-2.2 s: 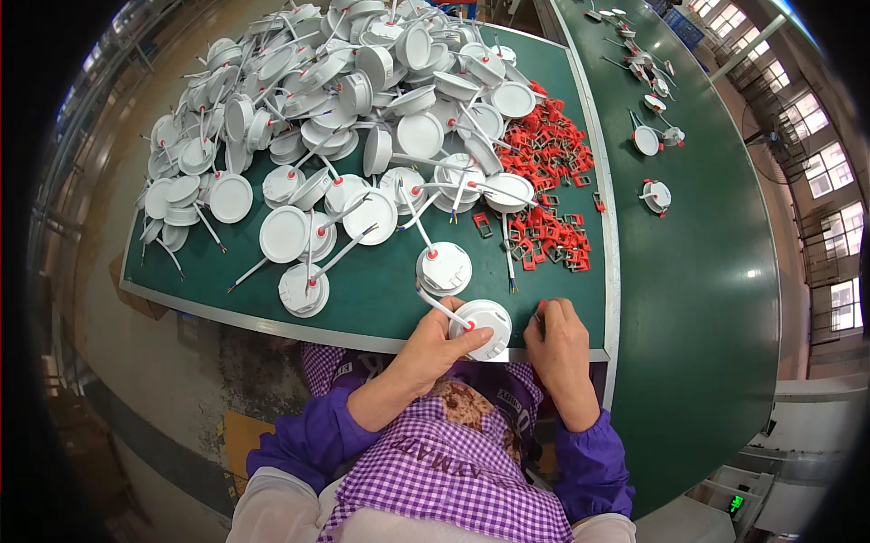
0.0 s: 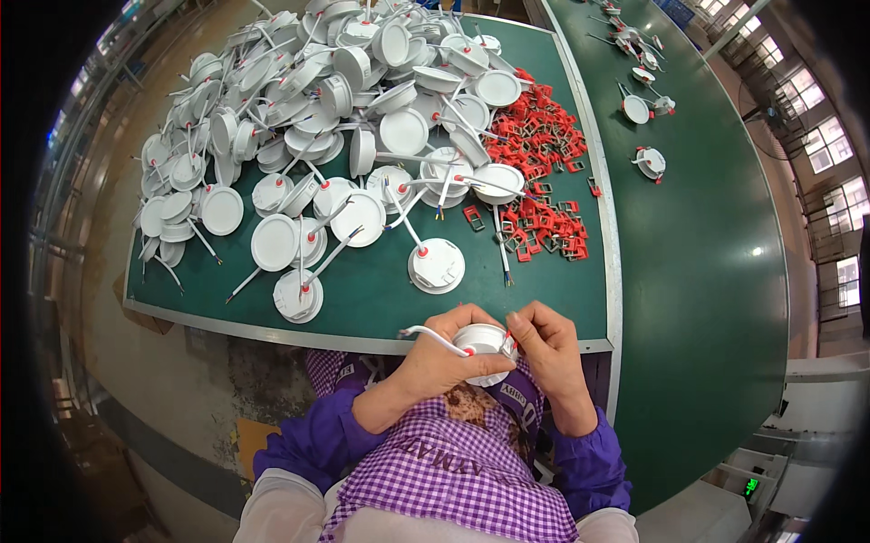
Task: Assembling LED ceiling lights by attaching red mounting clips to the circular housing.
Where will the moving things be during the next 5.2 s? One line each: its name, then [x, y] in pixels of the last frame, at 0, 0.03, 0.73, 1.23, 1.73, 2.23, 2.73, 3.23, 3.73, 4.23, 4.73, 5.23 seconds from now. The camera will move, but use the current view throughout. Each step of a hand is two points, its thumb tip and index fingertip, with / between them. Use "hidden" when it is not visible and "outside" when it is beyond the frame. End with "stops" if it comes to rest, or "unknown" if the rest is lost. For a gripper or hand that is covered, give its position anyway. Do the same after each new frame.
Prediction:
round white LED light housing with cable: [483, 353] [485, 353] [504, 346] [502, 342] [655, 264] [700, 184] stops
round white LED light housing with cable: [436, 266] [436, 266] [436, 266] [436, 266] [436, 266] [442, 266] [469, 315] [479, 327] [466, 316] [468, 312] [471, 322] [457, 342]
red spring mounting clip: [510, 341] [512, 341] [514, 348] [515, 333] [668, 290] [700, 199] stops
red spring mounting clip: hidden hidden hidden hidden hidden hidden [526, 288] [518, 294] [508, 300] [493, 298] [501, 308] [485, 328]
left hand: [509, 362]/[498, 337] [508, 362]/[498, 335] [469, 365]/[478, 332] [461, 374]/[475, 335] [443, 294]/[421, 261] [456, 294]/[432, 244] [468, 314]/[465, 287] [476, 326]/[477, 298] [476, 323]/[465, 293] [485, 323]/[470, 293] [483, 337]/[479, 301] [487, 358]/[478, 332]
right hand: [514, 312]/[511, 332] [513, 313]/[511, 333] [493, 330]/[495, 348] [483, 341]/[488, 352] [661, 293]/[648, 292] [517, 254]/[521, 245] [529, 285]/[535, 277] [514, 319]/[509, 309] [520, 312]/[516, 302] [506, 321]/[505, 306] [498, 326]/[507, 306] [494, 330]/[490, 315]

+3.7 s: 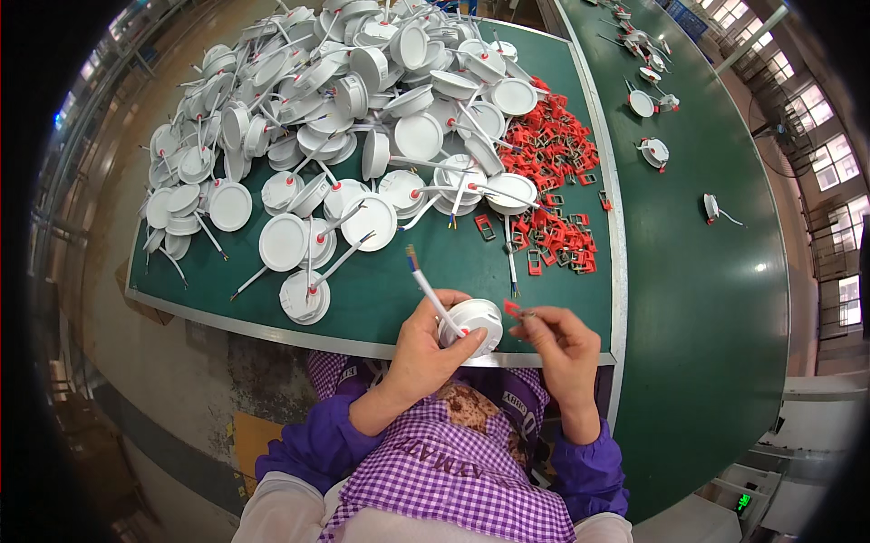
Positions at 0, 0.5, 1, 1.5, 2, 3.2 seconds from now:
round white LED light housing with cable: [472, 327] [474, 323] [477, 333] [462, 353] [466, 357] [468, 317]
red spring mounting clip: [514, 312] [499, 310] [507, 320] [490, 340] [489, 338] hidden
red spring mounting clip: hidden hidden hidden hidden [534, 276] [498, 307]
left hand: [481, 334]/[471, 304] [490, 335]/[476, 304] [488, 349]/[485, 313] [491, 370]/[483, 343] [465, 370]/[469, 327] [481, 324]/[474, 301]
right hand: [525, 324]/[522, 314] [511, 333]/[511, 319] [503, 339]/[513, 319] [499, 343]/[495, 327] [537, 290]/[542, 278] [507, 325]/[505, 313]

